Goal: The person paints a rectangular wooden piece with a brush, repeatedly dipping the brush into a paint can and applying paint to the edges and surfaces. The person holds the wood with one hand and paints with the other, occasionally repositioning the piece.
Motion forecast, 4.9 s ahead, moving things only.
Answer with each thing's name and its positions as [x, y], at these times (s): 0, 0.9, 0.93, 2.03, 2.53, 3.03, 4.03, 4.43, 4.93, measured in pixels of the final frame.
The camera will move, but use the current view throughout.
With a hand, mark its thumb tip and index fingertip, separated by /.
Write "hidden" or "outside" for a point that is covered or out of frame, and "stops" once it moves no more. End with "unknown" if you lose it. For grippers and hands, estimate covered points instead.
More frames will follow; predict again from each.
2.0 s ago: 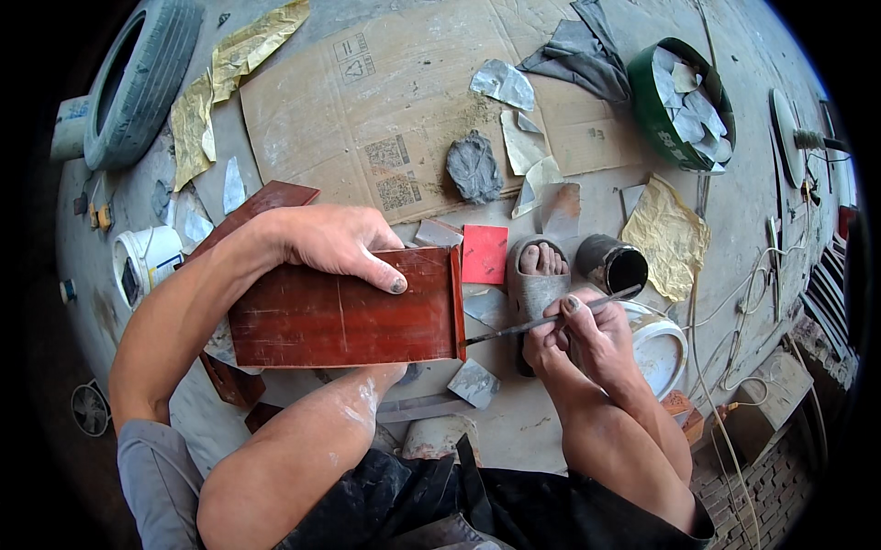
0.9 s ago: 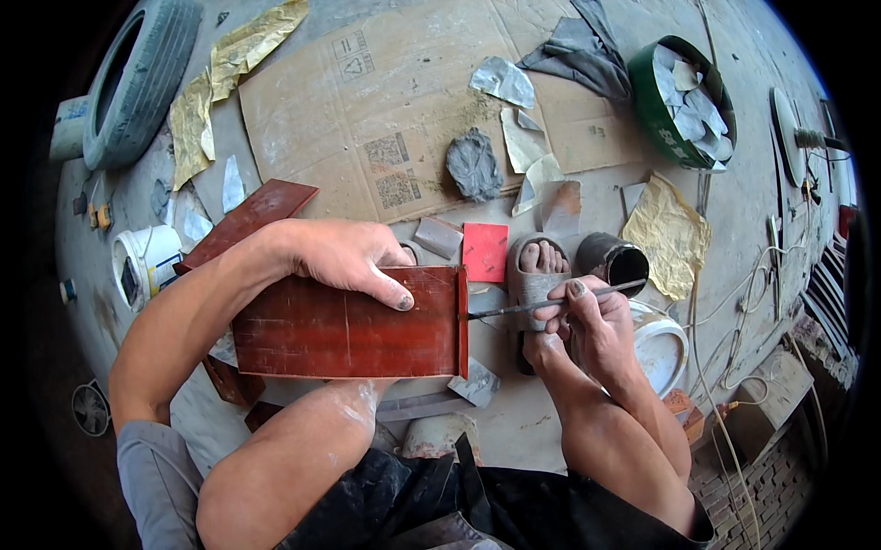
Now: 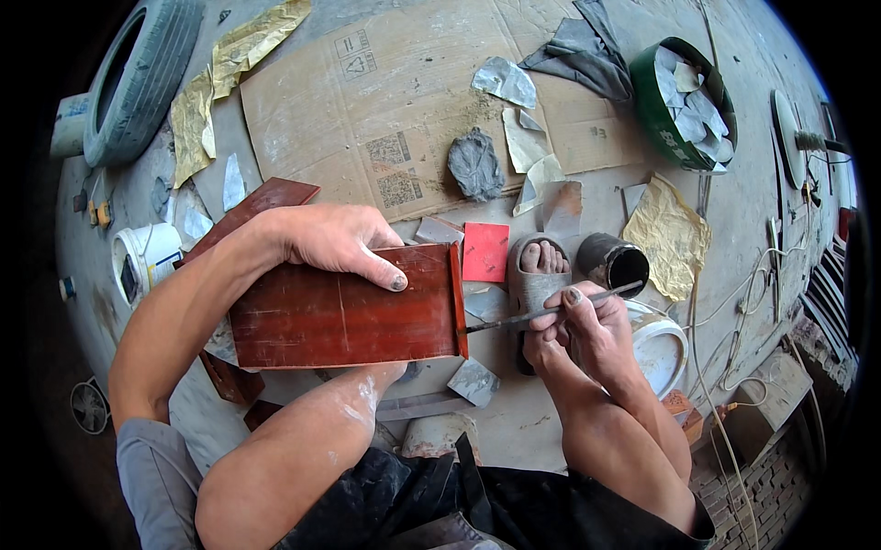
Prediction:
red-brown wooden panel with end lip: [350, 311] [352, 331] [353, 331] [348, 339] [334, 355] [294, 397] stops
thin black paintbrush: [553, 311] [558, 278] [558, 277] [541, 318] [534, 303] [544, 305] [519, 307] stops
left hand: [404, 287]/[402, 279] [409, 314]/[405, 306] [409, 314]/[404, 307] [408, 303]/[392, 294] [396, 299]/[394, 272] [395, 313]/[404, 282] [400, 309]/[389, 310] stops
right hand: [571, 289]/[548, 306] [580, 265]/[556, 273] [582, 263]/[558, 271] [538, 320]/[529, 309] [531, 304]/[524, 292] [547, 304]/[535, 294] [521, 310]/[505, 295] stops

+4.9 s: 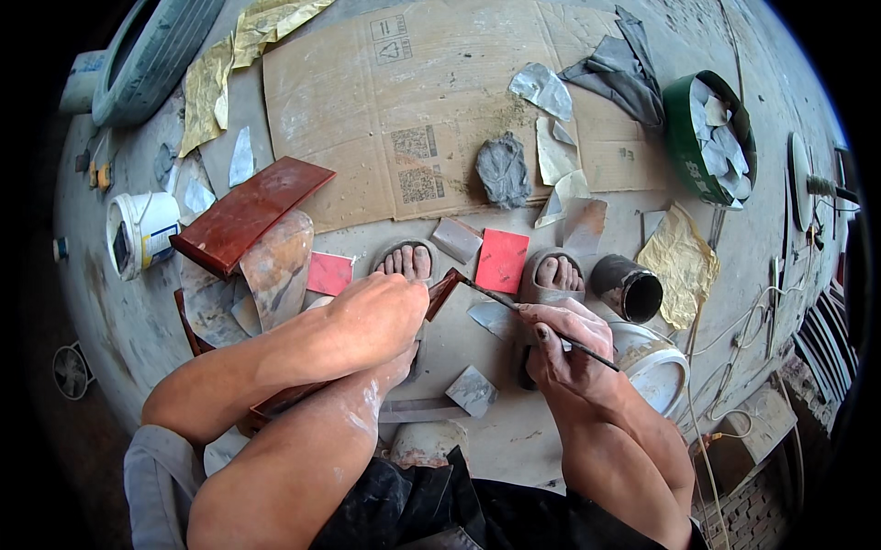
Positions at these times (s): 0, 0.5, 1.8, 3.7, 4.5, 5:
red-brown wooden panel with end lip: [286, 399] [446, 302] [287, 397] [350, 338] stops
thin black paintbrush: [541, 323] [575, 305] [571, 306] [522, 322] [518, 325] [512, 329]
left hand: [410, 314]/[397, 315] [411, 342]/[408, 326] [407, 321]/[400, 313] [408, 294]/[410, 283] stops
right hand: [539, 324]/[532, 311] [574, 303]/[559, 296] [581, 305]/[564, 300] [518, 324]/[510, 308] [513, 326]/[506, 312] [509, 331]/[501, 317]

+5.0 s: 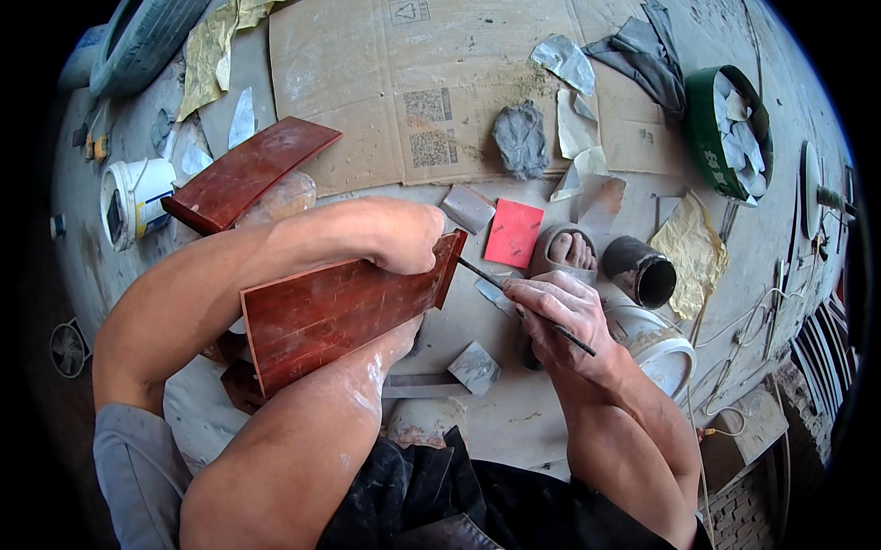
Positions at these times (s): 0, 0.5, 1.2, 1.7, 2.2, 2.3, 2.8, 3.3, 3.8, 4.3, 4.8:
red-brown wooden panel with end lip: [350, 305] [348, 305] [344, 304] [342, 303] [338, 300] [337, 299] stops
thin black paintbrush: [526, 305] [523, 309] [511, 323] [505, 329] [509, 327] [520, 316] [524, 295] [532, 278] [533, 272] [536, 265] [706, 307]
left hand: [416, 260]/[419, 249] [416, 259]/[412, 252] [418, 259]/[406, 249] [413, 255]/[405, 253] [414, 257]/[400, 249] [413, 256]/[398, 249] [412, 257]/[399, 247] [411, 260]/[400, 249] [414, 260]/[399, 253] [412, 260]/[402, 251] [383, 253]/[384, 266]
right hand: [522, 307]/[516, 292] [517, 313]/[511, 298] [509, 327]/[499, 310] [506, 335]/[490, 317] [508, 332]/[500, 322] [521, 320]/[510, 312] [531, 296]/[512, 295] [540, 276]/[521, 276] [542, 273]/[523, 273] [546, 266]/[527, 259] [708, 304]/[700, 300]

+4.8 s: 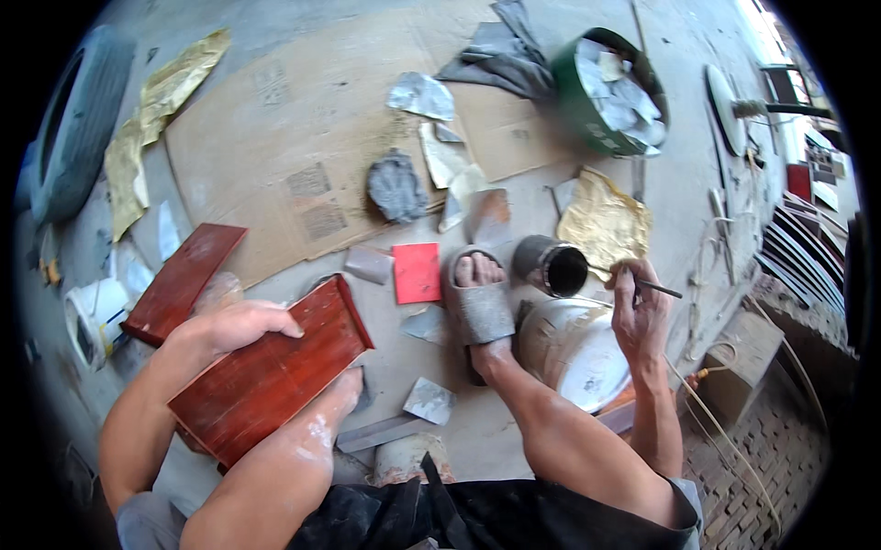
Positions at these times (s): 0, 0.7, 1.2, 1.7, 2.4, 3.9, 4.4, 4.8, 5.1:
red-brown wooden panel with end lip: [273, 371] [285, 370] [325, 378] [301, 354] [273, 339] [295, 357] stops
thin black paintbrush: [626, 278] [591, 275] [619, 271] [625, 280] [590, 276] [504, 306] [504, 302] stops
left hand: [302, 326]/[310, 335] [291, 334]/[321, 336] [333, 413]/[354, 338] [336, 410]/[351, 320] [334, 367]/[354, 323] [347, 378]/[362, 330] [348, 374]/[370, 333] stops
right hand: [627, 274]/[618, 273] [579, 270]/[573, 267] [616, 261]/[604, 274] [635, 268]/[621, 280] [625, 268]/[598, 270] [506, 305]/[494, 302] stops

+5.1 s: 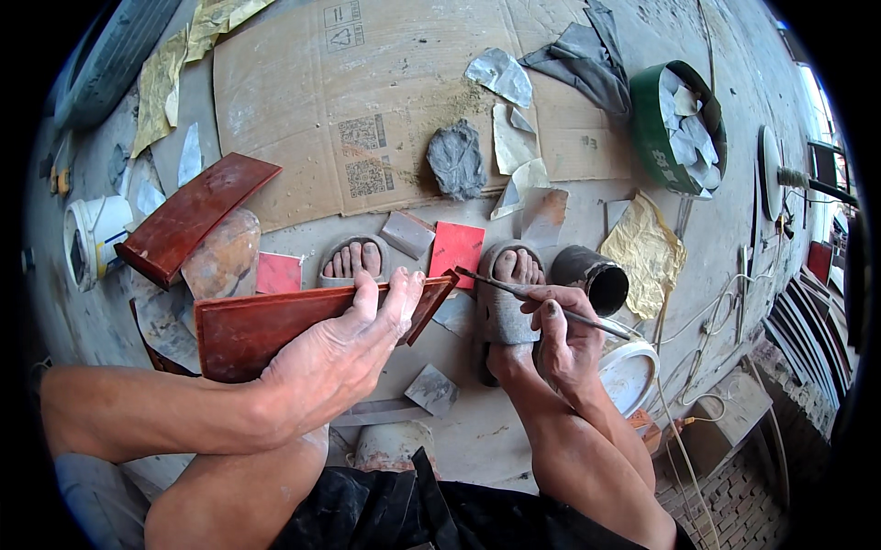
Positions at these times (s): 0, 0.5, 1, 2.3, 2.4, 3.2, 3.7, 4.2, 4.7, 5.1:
red-brown wooden panel with end lip: [310, 318] [293, 316] [295, 318] [301, 316] [301, 316] [294, 316] [289, 318] [288, 315] [279, 308] [326, 308]
thin black paintbrush: [544, 302] [527, 323] [509, 327] [501, 339] [501, 339] [497, 347] [493, 353] [490, 360] [488, 363] [582, 301]
left hand: [366, 352]/[399, 306] [363, 357]/[382, 312] [359, 354]/[383, 313] [361, 354]/[381, 311] [361, 354]/[381, 311] [364, 358]/[382, 309] [362, 359]/[379, 308] [358, 345]/[386, 304] [349, 352]/[374, 298] [345, 358]/[366, 270]
right hand: [546, 305]/[532, 299] [522, 326]/[517, 311] [501, 329]/[496, 313] [491, 339]/[485, 326] [490, 339]/[485, 326] [486, 348]/[479, 333] [484, 357]/[476, 343] [480, 361]/[473, 351] [480, 364]/[475, 359] [607, 307]/[588, 298]

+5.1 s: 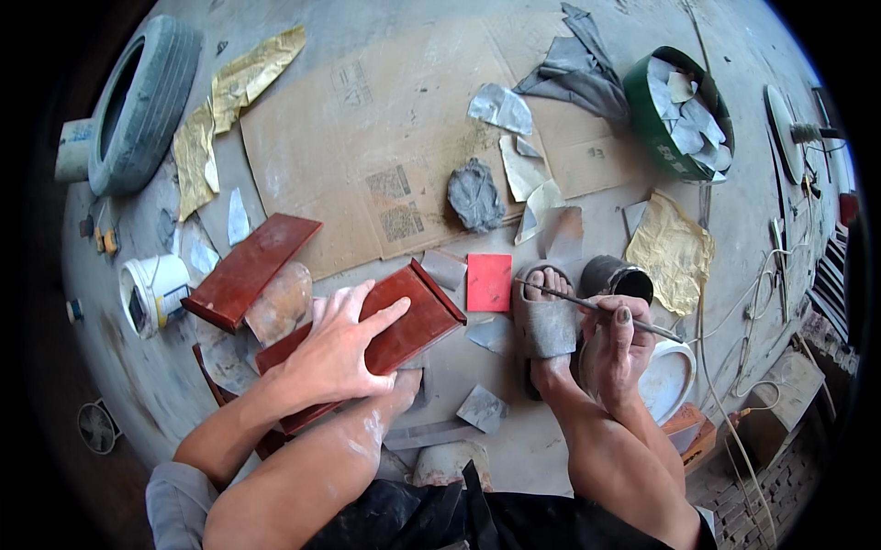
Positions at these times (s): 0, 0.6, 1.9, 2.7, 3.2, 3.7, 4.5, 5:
red-brown wooden panel with end lip: [372, 338] [388, 296] [390, 287] [410, 295] [392, 267] [295, 359] [315, 342] [328, 329]
thin black paintbrush: [597, 308] [606, 295] [596, 278] [602, 270] [612, 267] [614, 273] [596, 274] [595, 276]
left hand: [391, 380]/[404, 303] [400, 360]/[389, 241] [362, 281]/[380, 267] [402, 277]/[420, 237] [387, 293]/[390, 302] [290, 379]/[291, 363] [315, 368]/[318, 357] [328, 357]/[338, 352]
right hand: [621, 310]/[604, 304] [629, 299]/[608, 288] [616, 282]/[594, 266] [629, 269]/[608, 263] [644, 269]/[624, 264] [646, 273]/[626, 268] [630, 274]/[610, 270] [626, 277]/[608, 271]

